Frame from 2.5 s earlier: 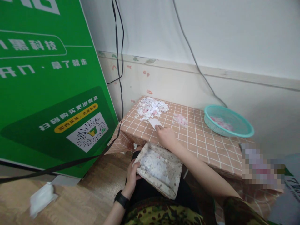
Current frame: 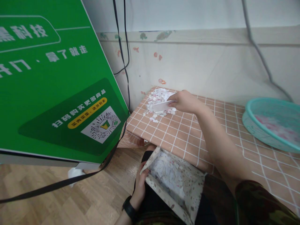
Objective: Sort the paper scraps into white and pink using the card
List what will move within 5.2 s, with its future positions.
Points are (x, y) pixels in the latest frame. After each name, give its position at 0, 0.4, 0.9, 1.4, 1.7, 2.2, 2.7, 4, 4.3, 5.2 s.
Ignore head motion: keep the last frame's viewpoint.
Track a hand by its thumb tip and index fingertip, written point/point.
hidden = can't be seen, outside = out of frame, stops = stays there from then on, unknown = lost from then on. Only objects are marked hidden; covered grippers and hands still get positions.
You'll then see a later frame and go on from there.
white card: (162, 106) (158, 110) (158, 111) (164, 109) (168, 108) (166, 108) (167, 110) (169, 108) (167, 109) (174, 110)
right hand: (171, 104)/(169, 107) (167, 107)/(164, 109) (167, 108)/(165, 110) (173, 106)/(173, 109) (175, 106)/(174, 108) (173, 106)/(172, 108) (174, 108)/(174, 110) (177, 105)/(177, 108) (176, 106)/(176, 109) (181, 106)/(178, 108)

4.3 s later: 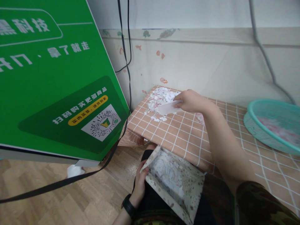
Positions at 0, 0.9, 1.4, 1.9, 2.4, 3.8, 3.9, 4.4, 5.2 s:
white card: (169, 108) (176, 109) (173, 108) (174, 110) (173, 112) (175, 115) (177, 112) (176, 111) (172, 112)
right hand: (178, 106)/(178, 108) (183, 106)/(180, 107) (180, 106)/(179, 107) (178, 109)/(176, 109) (179, 110)/(176, 109) (179, 113)/(178, 112) (181, 110)/(179, 110) (180, 110)/(179, 110) (177, 111)/(176, 111)

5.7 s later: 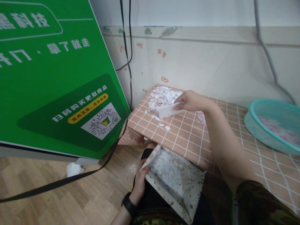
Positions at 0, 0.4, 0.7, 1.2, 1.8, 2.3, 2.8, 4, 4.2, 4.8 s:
white card: (171, 111) (170, 111) (174, 110) (176, 109) (168, 109) (163, 111) (167, 109) stops
right hand: (177, 109)/(175, 109) (177, 109)/(175, 110) (178, 109)/(178, 110) (180, 108)/(181, 109) (172, 109)/(172, 110) (168, 111)/(166, 111) (172, 109)/(172, 111) stops

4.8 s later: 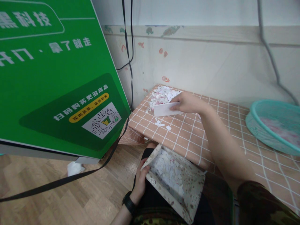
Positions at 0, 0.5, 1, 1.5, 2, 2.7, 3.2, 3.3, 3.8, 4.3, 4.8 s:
white card: (167, 109) (169, 113) (173, 113) (177, 128) (180, 134) (169, 139) (165, 139) (162, 136) (150, 136) (162, 126) (176, 116)
square fabric-lined basket: (174, 180) (174, 180) (174, 180) (171, 176) (153, 163) (154, 161) (153, 162) (153, 162) (160, 169) (178, 188) (180, 188)
left hand: (147, 165)/(150, 160) (147, 165)/(149, 160) (147, 165)/(150, 160) (145, 164)/(147, 160) (129, 159)/(133, 156) (131, 155)/(134, 154) (130, 155)/(132, 153) (130, 155)/(132, 154) (137, 160)/(141, 158) (154, 172)/(156, 166) (153, 171)/(155, 165)
right hand: (173, 109)/(172, 110) (174, 112)/(173, 113) (177, 113)/(175, 113) (180, 131)/(175, 129) (185, 140)/(178, 136) (177, 144)/(173, 141) (170, 141)/(166, 138) (168, 142)/(164, 138) (155, 143)/(150, 135) (164, 130)/(161, 124) (180, 118)/(178, 116)

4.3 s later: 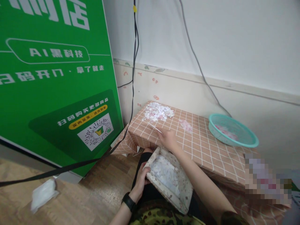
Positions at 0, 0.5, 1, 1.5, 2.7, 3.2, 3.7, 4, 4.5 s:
white card: (156, 129) (165, 123) (162, 121) (157, 119) (157, 123) (151, 123) (164, 120) (168, 124) (166, 123)
right hand: (158, 131)/(155, 128) (168, 123)/(166, 122) (166, 121)/(165, 121) (160, 119)/(159, 120) (160, 122)/(159, 123) (153, 124)/(150, 124) (166, 121)/(165, 121) (172, 122)/(172, 123) (170, 123)/(168, 122)

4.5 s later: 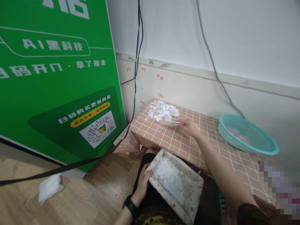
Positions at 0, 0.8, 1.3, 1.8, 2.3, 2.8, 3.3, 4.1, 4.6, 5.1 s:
white card: (172, 123) (164, 127) (143, 134) (165, 127) (198, 125) (195, 126) (202, 119) (197, 122) (193, 127) (200, 127)
square fabric-lined basket: (175, 182) (176, 184) (173, 190) (173, 184) (174, 184) (172, 184) (170, 178) (168, 176) (167, 175) (165, 175)
right hand: (175, 124)/(174, 123) (167, 127)/(164, 127) (148, 143)/(141, 137) (170, 136)/(166, 128) (202, 124)/(201, 123) (198, 124)/(197, 123) (204, 121)/(202, 119) (201, 125)/(198, 123) (198, 125)/(197, 125) (205, 124)/(203, 125)

